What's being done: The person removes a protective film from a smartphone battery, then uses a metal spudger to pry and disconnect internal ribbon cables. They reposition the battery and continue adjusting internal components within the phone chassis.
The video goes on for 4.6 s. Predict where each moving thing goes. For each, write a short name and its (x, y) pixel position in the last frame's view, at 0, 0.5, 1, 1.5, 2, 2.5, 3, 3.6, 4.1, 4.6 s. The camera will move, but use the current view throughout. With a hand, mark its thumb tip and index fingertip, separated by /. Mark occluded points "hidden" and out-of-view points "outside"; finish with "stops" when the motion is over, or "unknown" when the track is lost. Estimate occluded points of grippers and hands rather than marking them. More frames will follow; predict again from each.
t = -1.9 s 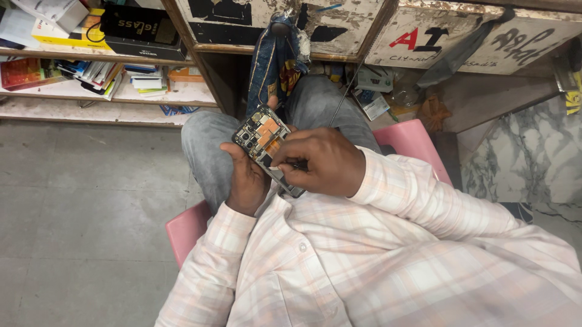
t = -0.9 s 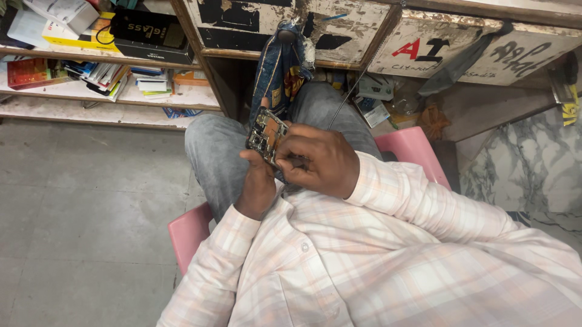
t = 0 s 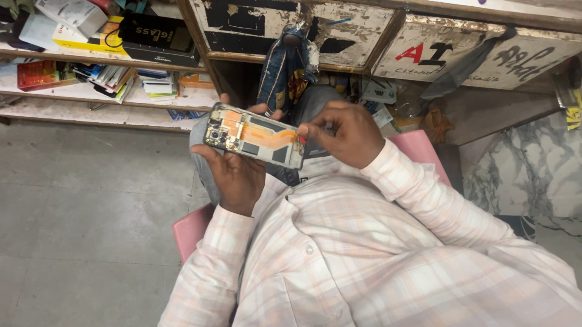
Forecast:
opened smartphone chassis: (256, 136) (283, 131) (289, 153) (290, 146) (297, 145) (299, 145) (300, 145) (300, 146) (298, 147) (296, 145)
thin metal spudger: hidden hidden hidden (307, 99) (291, 130) (295, 131) (297, 132) (297, 132) (292, 143) hidden
left hand: (190, 149)/(224, 97) (198, 156)/(262, 108) (279, 147)/(281, 129) (265, 141)/(277, 124) (273, 144)/(282, 124) stops
right hand: (303, 134)/(313, 131) (323, 112)/(331, 125) (295, 120)/(307, 122) (316, 107)/(310, 87) (297, 134)/(294, 124) (295, 133)/(293, 125) (296, 136)/(294, 127) (297, 137)/(293, 128) (297, 150)/(292, 141) (305, 171)/(300, 164)

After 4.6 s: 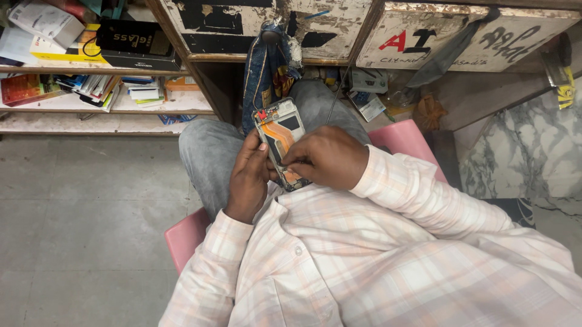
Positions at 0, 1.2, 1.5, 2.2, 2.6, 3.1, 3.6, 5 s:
opened smartphone chassis: (284, 144) (290, 146) (293, 144) (291, 137) (289, 132) (276, 135) (274, 135) (246, 126)
left hand: (262, 145)/(271, 123) (265, 143)/(278, 134) (252, 137)/(265, 143) (248, 135)/(240, 114) (281, 153)/(286, 147) (260, 139)/(266, 143) (255, 137)/(264, 141) (247, 138)/(251, 128)
right hand: (293, 170)/(287, 164) (288, 117)/(297, 126) (292, 115)/(301, 126) (295, 112)/(308, 125) (301, 101)/(308, 122) (297, 109)/(305, 129) (296, 111)/(305, 130) (282, 156)/(279, 153)

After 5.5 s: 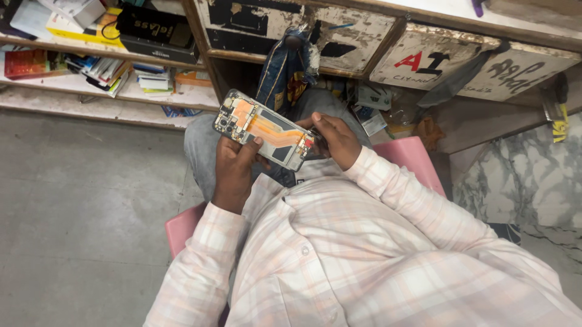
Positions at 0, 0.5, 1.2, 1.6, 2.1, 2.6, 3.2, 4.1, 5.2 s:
opened smartphone chassis: (264, 130) (266, 130) (266, 134) (267, 136) (269, 137) (271, 139) (282, 144) stops
left hand: (259, 138)/(257, 126) (265, 142)/(257, 124) (273, 151)/(259, 108) (272, 148)/(253, 109) (269, 151)/(270, 116) (284, 150)/(261, 110) (301, 164)/(271, 118) stops
right hand: (317, 116)/(298, 131) (304, 135)/(304, 149) (300, 138)/(300, 158) (292, 149)/(302, 169) (296, 148)/(298, 168) (302, 140)/(297, 139) (299, 151)/(297, 150) (301, 154)/(303, 153) (302, 154)/(302, 152)

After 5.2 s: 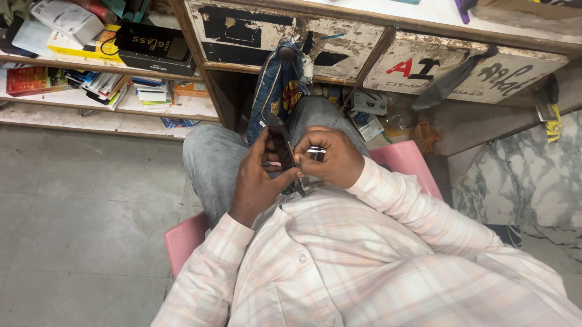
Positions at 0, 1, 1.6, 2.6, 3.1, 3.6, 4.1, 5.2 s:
opened smartphone chassis: (283, 152) (283, 150) (249, 137) (268, 142) (269, 142) (262, 141) stops
thin metal spudger: (315, 151) (316, 153) hidden hidden hidden hidden hidden (522, 68)
left hand: (302, 172)/(269, 125) (302, 173)/(267, 125) (266, 150)/(235, 115) (284, 155)/(254, 115) (283, 156)/(252, 116) (279, 155)/(247, 116) (279, 155)/(245, 116) (273, 151)/(247, 113)
right hand: (301, 160)/(301, 159) (302, 160)/(302, 159) (330, 317)/(307, 233) (442, 153)/(321, 158) (430, 139)/(306, 161) (434, 166)/(319, 161) (360, 158)/(267, 193) (495, 71)/(485, 65)

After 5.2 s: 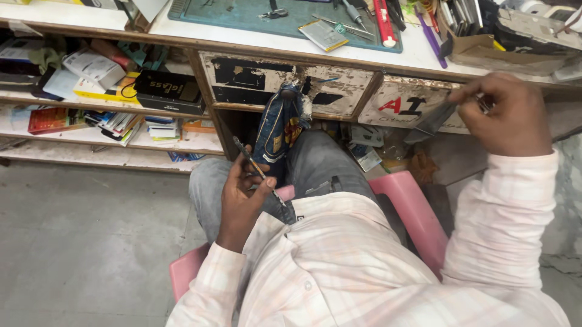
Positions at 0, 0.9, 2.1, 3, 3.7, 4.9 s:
opened smartphone chassis: (260, 174) (261, 176) (241, 170) (250, 169) (257, 172) (253, 173)
white phone battery: (323, 35) (323, 30) (269, 163) (265, 172) (262, 182) (256, 181)
left hand: (271, 182)/(248, 149) (244, 171)/(276, 160) (260, 176)/(254, 167) (255, 175)/(256, 160) (258, 178)/(259, 156) (251, 174)/(255, 152)
right hand: (460, 107)/(451, 102) (319, 53)/(333, 34) (292, 168)/(290, 157) (286, 176)/(283, 167) (285, 184)/(279, 173) (283, 184)/(272, 166)

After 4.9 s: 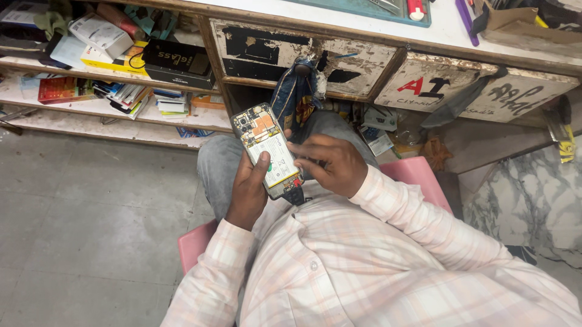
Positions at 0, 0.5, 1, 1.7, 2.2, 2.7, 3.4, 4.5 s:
opened smartphone chassis: (267, 151) (276, 155) (284, 155) (289, 154) (290, 155) (288, 158) (289, 154) (283, 146)
white phone battery: (274, 160) (281, 164) (287, 168) (291, 167) (292, 167) (290, 168) (291, 165) (288, 154)
left hand: (266, 152)/(270, 129) (275, 159)/(276, 141) (285, 163)/(286, 145) (292, 164)/(294, 152) (293, 164)/(295, 152) (282, 159)/(289, 148) (285, 162)/(287, 141) (273, 157)/(277, 133)
right hand: (299, 165)/(288, 145) (301, 156)/(301, 143) (301, 157)/(303, 153) (304, 156)/(305, 145) (304, 154)/(306, 146) (303, 154)/(300, 140) (304, 153)/(299, 143) (300, 156)/(305, 138)

